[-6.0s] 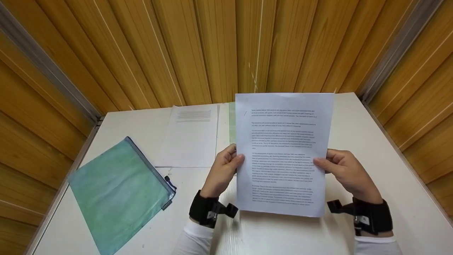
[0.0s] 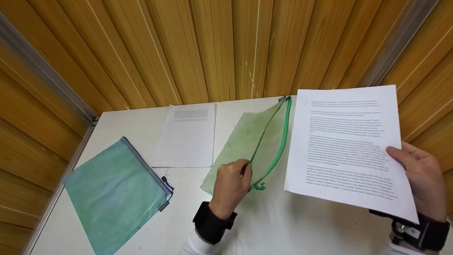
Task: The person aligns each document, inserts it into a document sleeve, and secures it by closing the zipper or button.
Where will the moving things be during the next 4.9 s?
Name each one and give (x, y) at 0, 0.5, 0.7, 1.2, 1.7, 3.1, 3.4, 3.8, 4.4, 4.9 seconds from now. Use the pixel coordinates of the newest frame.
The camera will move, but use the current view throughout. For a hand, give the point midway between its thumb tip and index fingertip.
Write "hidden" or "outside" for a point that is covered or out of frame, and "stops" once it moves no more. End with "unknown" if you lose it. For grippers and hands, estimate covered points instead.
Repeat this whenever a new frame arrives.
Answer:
stapled document with full page of text: hidden hidden (341, 158) (340, 157) (332, 153) (322, 153) (323, 154) (322, 154) (314, 154) (308, 155)
light green zipper sleeve: (249, 145) (249, 146) (249, 147) (252, 149) (252, 150) (251, 152) (250, 153) (250, 153) (247, 154) (246, 155)
left hand: (254, 169) (254, 171) (254, 174) (254, 178) (256, 179) (269, 180) (267, 186) (267, 187) (269, 185) (268, 184)

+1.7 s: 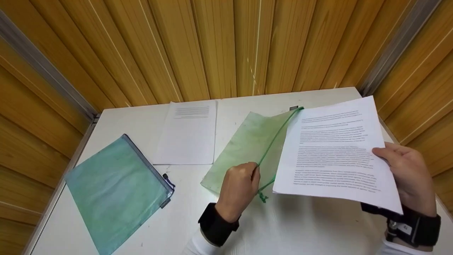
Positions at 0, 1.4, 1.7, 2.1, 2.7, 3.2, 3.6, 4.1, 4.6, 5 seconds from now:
stapled document with full page of text: (334, 152) (324, 151) (324, 152) (324, 152) (315, 153) (309, 153) (304, 155) (296, 157) stops
left hand: (257, 177) (270, 179) (268, 184) (268, 186) (270, 183) (269, 182) (272, 184) (273, 186) (275, 180) (273, 179)
right hand: (375, 146) (366, 145) (367, 145) (366, 145) (354, 145) (346, 146) (339, 146) (330, 149) stops

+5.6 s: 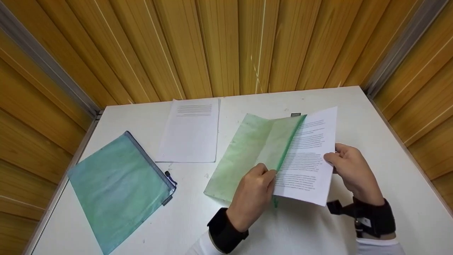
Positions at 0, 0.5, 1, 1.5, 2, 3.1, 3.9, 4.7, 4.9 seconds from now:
stapled document with full page of text: (292, 156) (286, 156) (280, 156) (282, 156) (274, 156) (267, 156) (265, 157) (264, 160) (263, 160)
light green zipper sleeve: (256, 155) (256, 156) (256, 156) (259, 157) (259, 156) (262, 158) (263, 158) (263, 162) (263, 163)
left hand: (279, 178) (279, 181) (281, 181) (280, 181) (282, 181) (286, 185) (288, 186) (290, 190) (291, 192)
right hand: (326, 151) (320, 152) (316, 153) (317, 156) (309, 159) (302, 163) (303, 167) (298, 168) (296, 168)

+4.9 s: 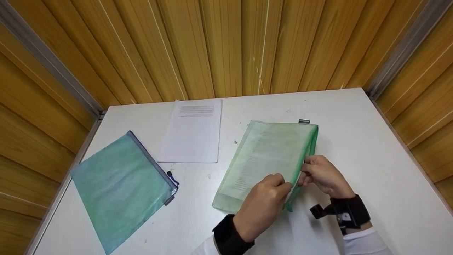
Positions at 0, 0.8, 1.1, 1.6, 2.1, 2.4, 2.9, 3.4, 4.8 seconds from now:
left hand: (293, 193) (296, 197) (297, 196) (296, 198) (291, 185) (288, 178) (284, 172) (285, 171) (280, 176)
right hand: (299, 170) (298, 167) (298, 165) (300, 164) (298, 168) (299, 180) (290, 193) (285, 186) (289, 178)

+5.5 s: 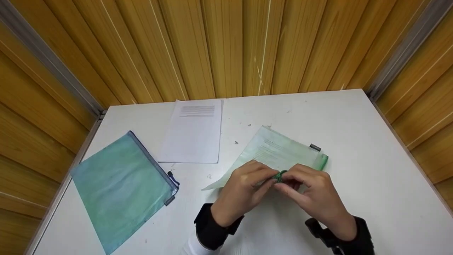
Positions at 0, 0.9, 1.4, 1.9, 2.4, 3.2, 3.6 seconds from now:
right hand: (281, 188) (288, 181) stops

